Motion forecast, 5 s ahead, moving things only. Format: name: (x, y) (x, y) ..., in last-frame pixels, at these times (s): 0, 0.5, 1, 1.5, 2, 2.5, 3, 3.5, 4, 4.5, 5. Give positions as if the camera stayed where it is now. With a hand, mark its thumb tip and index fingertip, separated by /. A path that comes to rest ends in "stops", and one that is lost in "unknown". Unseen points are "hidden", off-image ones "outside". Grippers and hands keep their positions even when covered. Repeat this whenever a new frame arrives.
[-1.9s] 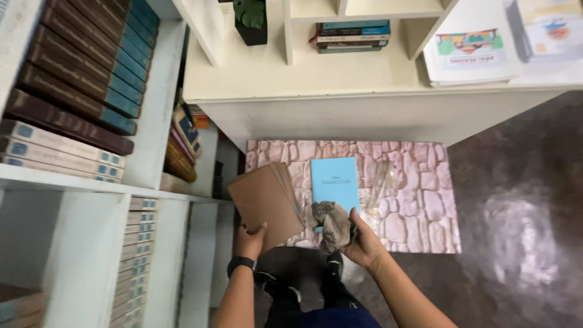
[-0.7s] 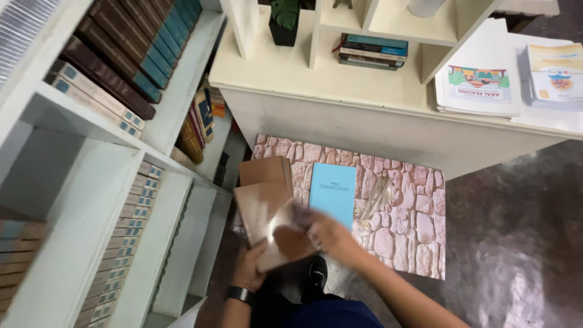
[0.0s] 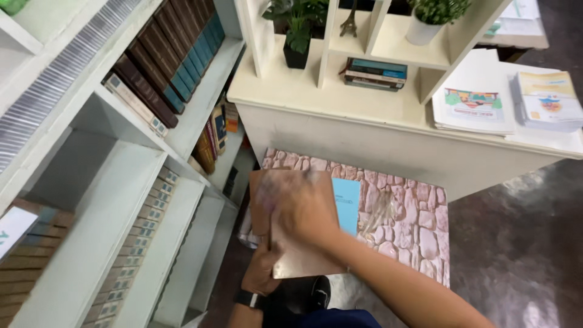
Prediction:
purple-grey cleaning cloth: (278, 187) (269, 239) (305, 184) (317, 162) (353, 178) (336, 164) (333, 157) (331, 148) (351, 218) (345, 177) (281, 232)
brown hardcover book with blue spine band: (305, 225) (291, 206) (301, 221) (302, 228) (299, 230) (295, 226) (283, 219) (290, 215) (241, 187) (306, 185) (299, 200)
left hand: (283, 246)/(280, 217) (226, 237)/(267, 217) (269, 237)/(282, 221) (281, 251)/(282, 231) (279, 253)/(283, 232) (268, 252)/(274, 231) (257, 247)/(264, 233) (263, 244)/(270, 223) (228, 219)/(227, 201) (286, 215)/(264, 188) (243, 204)/(272, 226)
right hand: (285, 209)/(273, 188) (269, 274)/(254, 246) (304, 210)/(294, 186) (321, 178)/(326, 154) (366, 173)/(362, 167) (327, 173)/(337, 185) (318, 185)/(314, 194) (323, 155)/(335, 172) (354, 204)/(337, 215) (326, 190)/(331, 175) (275, 267)/(279, 218)

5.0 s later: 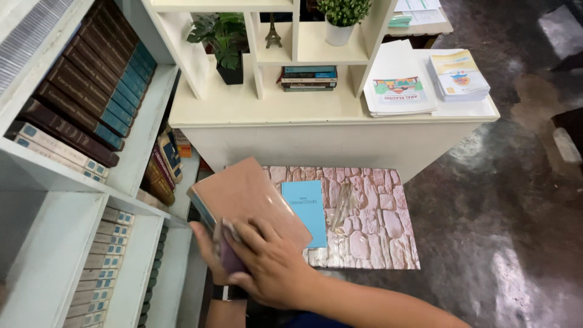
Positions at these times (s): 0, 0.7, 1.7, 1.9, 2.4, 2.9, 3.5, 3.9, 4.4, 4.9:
purple-grey cleaning cloth: (230, 248) (249, 182) (242, 265) (269, 222) (285, 210) (286, 217) (250, 191) (265, 184) (256, 227) (285, 185)
brown hardcover book with blue spine band: (251, 211) (258, 237) (228, 215) (227, 232) (250, 232) (206, 210) (238, 221) (238, 220) (212, 226) (220, 254)
left hand: (193, 229)/(227, 244) (211, 235)/(236, 214) (187, 240)/(212, 213) (189, 247)/(209, 213) (231, 236)/(236, 223) (195, 232)/(185, 210) (241, 253)/(229, 225) (237, 265)/(229, 270) (193, 249)/(197, 239) (199, 265)/(210, 259)
right hand: (227, 284)/(226, 234) (256, 196)/(247, 177) (254, 283)/(236, 265) (283, 237)/(267, 226) (290, 219)/(278, 218) (291, 229)/(284, 222) (265, 211)/(250, 213) (279, 196)/(268, 203) (272, 237)/(258, 237) (293, 180)/(289, 180)

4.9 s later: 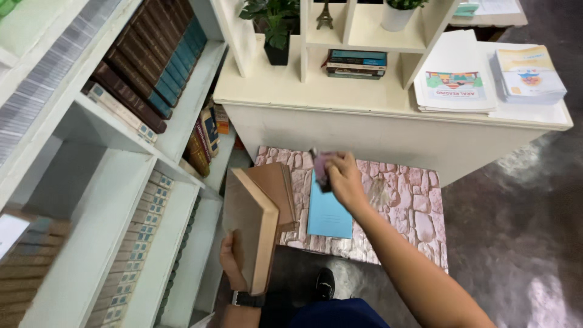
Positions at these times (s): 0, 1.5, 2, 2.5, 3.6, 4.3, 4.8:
purple-grey cleaning cloth: (322, 169) (242, 253) (230, 255) hidden (112, 323) (99, 319) (183, 241)
brown hardcover book with blue spine band: (251, 228) (208, 219) (196, 233) (164, 214) (60, 201) (47, 208) (64, 207)
left hand: (231, 234)/(241, 231) (196, 229)/(233, 220) (182, 231)/(201, 238) (220, 229)/(207, 240) (121, 288)/(96, 272) (108, 282)/(95, 273) (169, 228)/(171, 223)
right hand: (331, 166)/(326, 166) (237, 233)/(231, 223) (272, 221)/(272, 215) (216, 251)/(198, 209) (95, 222)/(59, 188) (67, 238)/(35, 194) (184, 244)/(176, 239)

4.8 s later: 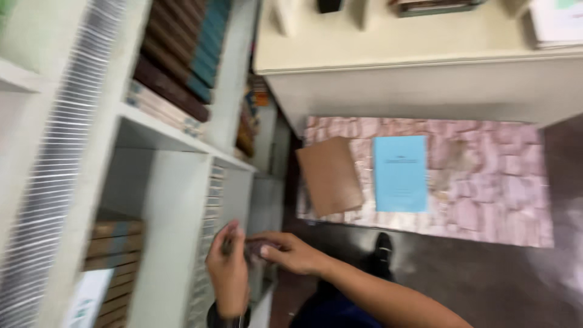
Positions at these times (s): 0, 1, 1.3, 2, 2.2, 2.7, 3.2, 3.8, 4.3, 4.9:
purple-grey cleaning cloth: (257, 248) (428, 194) (417, 199) (420, 171) (395, 175) (431, 154) (401, 170) (423, 179) (443, 111) (459, 166)
brown hardcover book with gold-trimmed spine: (330, 176) (323, 173) (321, 179) (335, 190) (347, 184) (383, 180) (353, 177) (344, 174) (390, 202) (410, 177)
left hand: (239, 236)/(237, 228) (321, 202)/(309, 205) (315, 207)/(303, 211) (332, 220)/(327, 207) (343, 222)/(335, 205) (383, 243)/(371, 202) (355, 235)/(344, 199) (332, 237)/(335, 213) (370, 250)/(381, 222) (388, 221)/(367, 197)
right hand: (262, 255)/(248, 246) (430, 210)/(432, 192) (418, 206)/(422, 202) (432, 174)/(426, 167) (405, 207)/(391, 193) (422, 161)/(417, 166) (408, 194)/(395, 162) (446, 173)/(412, 176) (465, 139)/(395, 156) (427, 190)/(411, 176)

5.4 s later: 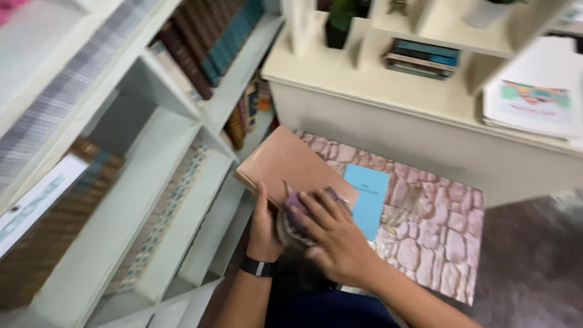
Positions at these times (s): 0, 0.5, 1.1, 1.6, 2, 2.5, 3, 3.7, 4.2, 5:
purple-grey cleaning cloth: (296, 219) (276, 175) (284, 172) (305, 152) (290, 167) (306, 199) (290, 202) (315, 241) (291, 235) (266, 244)
brown hardcover book with gold-trimmed spine: (291, 173) (292, 213) (259, 195) (276, 210) (272, 217) (257, 209) (260, 198) (279, 209) (267, 201) (271, 195)
left hand: (261, 187)/(296, 177) (279, 221)/(289, 199) (291, 221)/(275, 234) (274, 241)/(266, 209) (262, 241)/(259, 210) (245, 229)/(246, 209) (245, 216)/(255, 205) (255, 217)/(279, 207) (267, 204)/(269, 207) (241, 205)/(245, 204)
right hand: (305, 257)/(292, 213) (264, 221)/(256, 184) (268, 211)/(262, 203) (314, 161)/(299, 152) (296, 170)/(287, 163) (299, 196)/(300, 200) (300, 214)/(288, 222) (300, 221)/(301, 214) (300, 202)/(306, 203) (309, 191)/(309, 202)

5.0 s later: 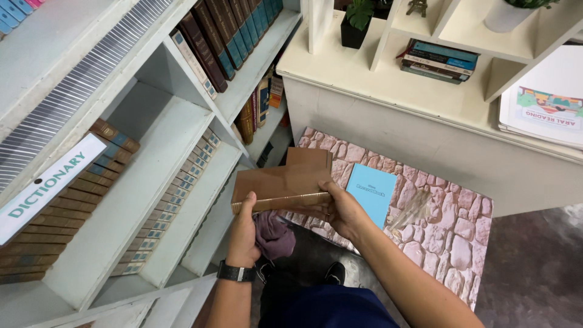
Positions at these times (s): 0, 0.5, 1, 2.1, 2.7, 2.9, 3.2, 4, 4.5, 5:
purple-grey cleaning cloth: (273, 236) (263, 230) (201, 209) (168, 214) (163, 204) (221, 193) (297, 210) (371, 235) (376, 221) (368, 194)
brown hardcover book with gold-trimmed spine: (281, 188) (236, 179) (190, 146) (115, 124) (126, 128) stops
brown hardcover book with blue spine band: (307, 159) (307, 159) (307, 159) (307, 159) (307, 159) (307, 159) (307, 159) (303, 182) (303, 203) (297, 185)
left hand: (252, 196)/(255, 196) (250, 202)/(255, 220) (213, 205)/(196, 183) (174, 213)/(156, 190) (165, 189)/(163, 183) (215, 176)/(216, 174) (303, 178)/(302, 184) (293, 204)/(286, 208) (287, 219)/(289, 223) (275, 213)/(285, 208)
right hand: (319, 186)/(318, 197) (270, 223)/(261, 185) (212, 200)/(212, 186) (118, 128)/(105, 111) (169, 150)/(169, 132) (229, 179)/(222, 180) (291, 212)/(298, 196) (368, 241)/(376, 227) (382, 220)/(382, 211) (377, 209)/(382, 190)

